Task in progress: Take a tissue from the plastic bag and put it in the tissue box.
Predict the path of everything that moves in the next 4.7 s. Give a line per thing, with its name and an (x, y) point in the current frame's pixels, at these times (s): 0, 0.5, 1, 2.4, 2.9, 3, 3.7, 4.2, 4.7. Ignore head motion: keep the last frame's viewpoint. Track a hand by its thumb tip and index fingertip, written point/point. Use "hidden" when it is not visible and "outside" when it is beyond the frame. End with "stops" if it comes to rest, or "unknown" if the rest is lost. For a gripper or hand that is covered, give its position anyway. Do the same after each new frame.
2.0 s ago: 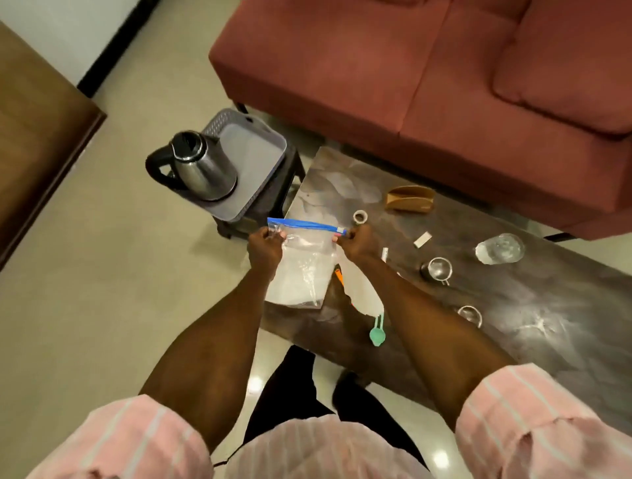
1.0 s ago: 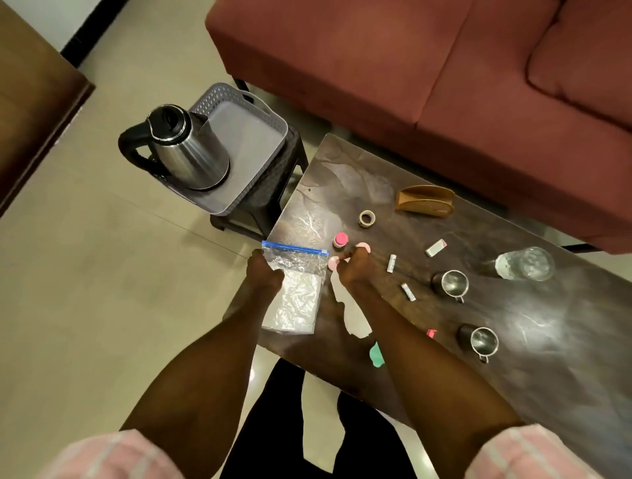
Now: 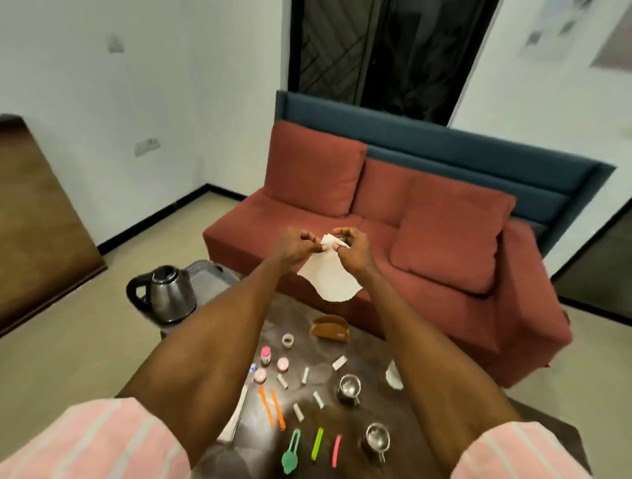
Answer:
white tissues: (330, 273) (400, 126) (411, 64) (364, 111) (363, 128) (365, 129) (347, 108) (343, 120) (360, 162)
left hand: (325, 253)/(319, 251) (403, 93)/(393, 90) (395, 103)/(389, 108) (352, 87)/(356, 95) (371, 96)/(367, 102) (370, 103)/(361, 108) (340, 92)/(355, 101) (336, 118)/(337, 108) (350, 140)/(357, 135)
right hand: (339, 250)/(336, 238) (416, 74)/(416, 76) outside (366, 84)/(379, 65) (367, 90)/(378, 66) (372, 87)/(381, 63) (342, 118)/(349, 103) (345, 154)/(348, 126) (368, 161)/(366, 157)

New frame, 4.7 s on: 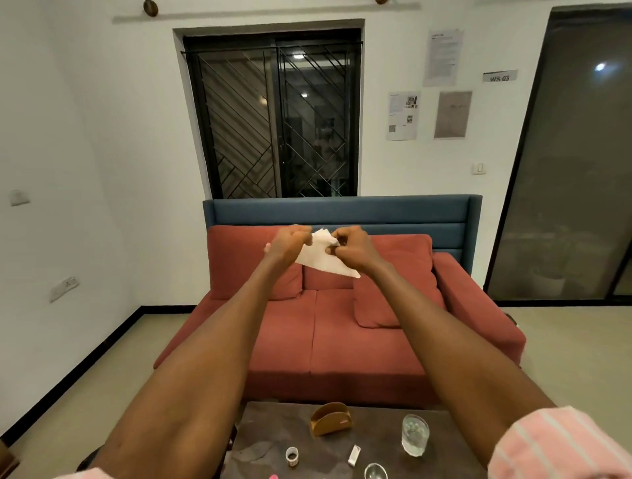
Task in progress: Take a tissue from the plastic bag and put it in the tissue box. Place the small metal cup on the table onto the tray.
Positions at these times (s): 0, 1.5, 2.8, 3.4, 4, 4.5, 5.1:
white tissues: (321, 254) (334, 388) (331, 415) stops
left hand: (310, 241)/(312, 234) (318, 383)/(321, 379) (319, 420)/(315, 414) (311, 445)/(303, 430) (291, 462)/(285, 443) (291, 467)/(284, 452) outside/(365, 477)
right hand: (329, 253)/(327, 250) (351, 377)/(347, 375) (354, 409)/(347, 402) (343, 425)/(337, 405) (320, 442)/(316, 423) (329, 443)/(324, 424) outside

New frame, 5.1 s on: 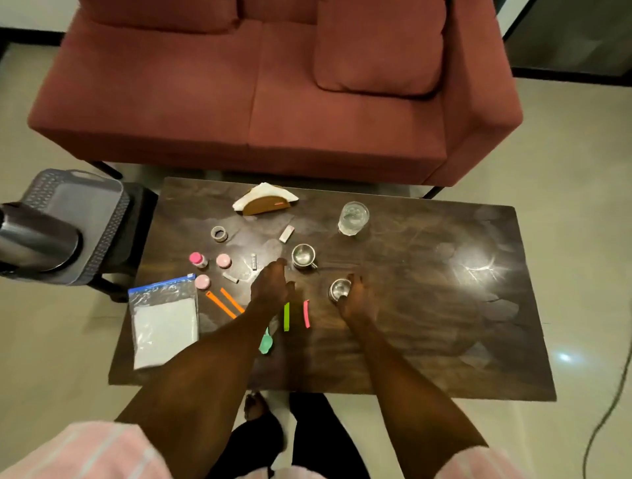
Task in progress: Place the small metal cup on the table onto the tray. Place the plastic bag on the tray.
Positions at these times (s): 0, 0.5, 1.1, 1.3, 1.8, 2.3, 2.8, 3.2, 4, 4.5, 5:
small metal cup: (303, 257) (307, 256) (272, 237) (217, 206) (36, 169) (27, 182) (53, 183) (57, 182) (48, 181) (47, 190) (47, 190)
small metal cup: (340, 290) (338, 290) (310, 235) (261, 203) (87, 173) (59, 189) (70, 195) stops
left hand: (294, 284)/(285, 264) (312, 272)/(302, 243) (285, 243)/(260, 229) (232, 210)/(203, 200) (36, 162)/(14, 170) (24, 173)/(1, 177) (51, 176)/(33, 177) (55, 176)/(40, 177) (27, 172)/(24, 172) (95, 174)/(89, 167) (180, 229)/(172, 218)
right hand: (339, 300)/(349, 281) (328, 300)/(346, 277) (300, 250)/(320, 224) (254, 221)/(266, 192) (87, 183)/(69, 155) (64, 186)/(42, 176) (80, 194)/(53, 184) (82, 197)/(61, 178) (70, 198)/(71, 179) (113, 178)/(126, 151) (211, 224)/(219, 196)

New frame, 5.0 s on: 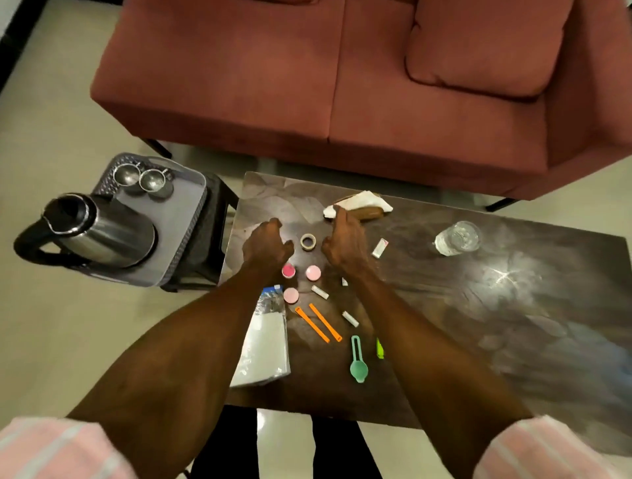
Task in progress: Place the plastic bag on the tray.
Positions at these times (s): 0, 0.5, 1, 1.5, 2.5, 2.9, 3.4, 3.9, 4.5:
clear zip bag with blue seal: (265, 341) (259, 334) (260, 329) (252, 299) hidden hidden hidden hidden hidden
left hand: (291, 243)/(279, 227) (259, 335)/(231, 321) (244, 329)/(222, 322) (214, 304)/(208, 299) unknown
right hand: (329, 241)/(339, 209) (284, 332)/(294, 304) (273, 327)/(286, 304) (267, 306)/(278, 282) unknown

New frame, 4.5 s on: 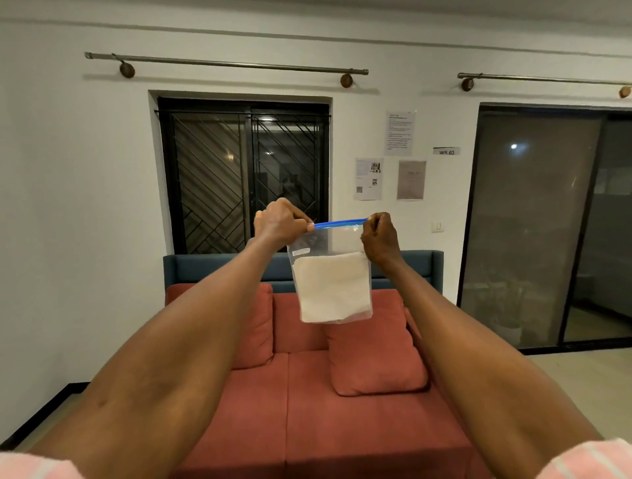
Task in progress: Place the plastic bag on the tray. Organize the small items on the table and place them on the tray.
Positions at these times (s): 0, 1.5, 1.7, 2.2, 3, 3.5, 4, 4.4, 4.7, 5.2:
clear zip bag with blue seal: (331, 274) (115, 471) outside outside outside outside outside outside stops
left hand: (313, 222)/(310, 220) (59, 450)/(60, 446) outside outside outside outside outside outside outside outside
right hand: (370, 220)/(369, 223) (143, 438)/(141, 437) (124, 476)/outside outside outside outside outside outside outside outside

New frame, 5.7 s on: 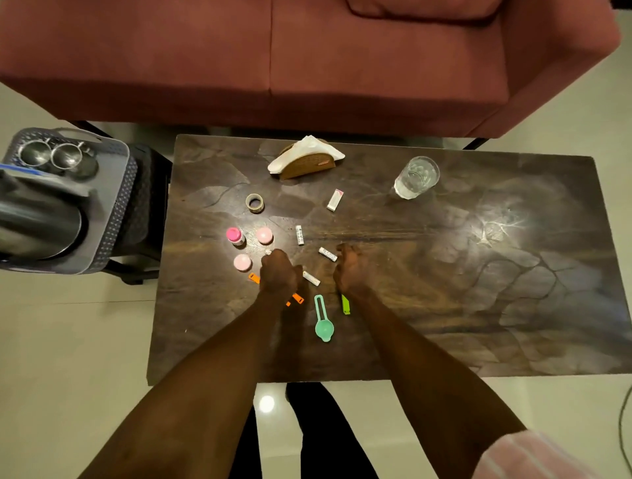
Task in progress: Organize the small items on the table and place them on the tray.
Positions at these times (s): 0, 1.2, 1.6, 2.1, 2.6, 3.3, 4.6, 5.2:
small white battery: (311, 278) (284, 234) (142, 163) (3, 91) (61, 137) (72, 140) hidden (65, 143)
small white battery: (328, 254) (318, 231) (205, 177) (80, 132) (100, 150) (105, 153) (110, 156) (110, 156)
left hand: (301, 266)/(287, 269) (299, 240)/(289, 237) (159, 174)/(149, 170) (16, 107)/(16, 104) (72, 138)/(71, 135) (82, 146)/(75, 141) (77, 147)/(72, 142) (188, 168)/(182, 158)
right hand: (340, 268)/(340, 249) (316, 239)/(315, 220) (205, 189)/(205, 176) (72, 135)/(76, 130) (98, 147)/(100, 145) (98, 146)/(103, 144) (108, 147)/(107, 144) (220, 158)/(221, 143)

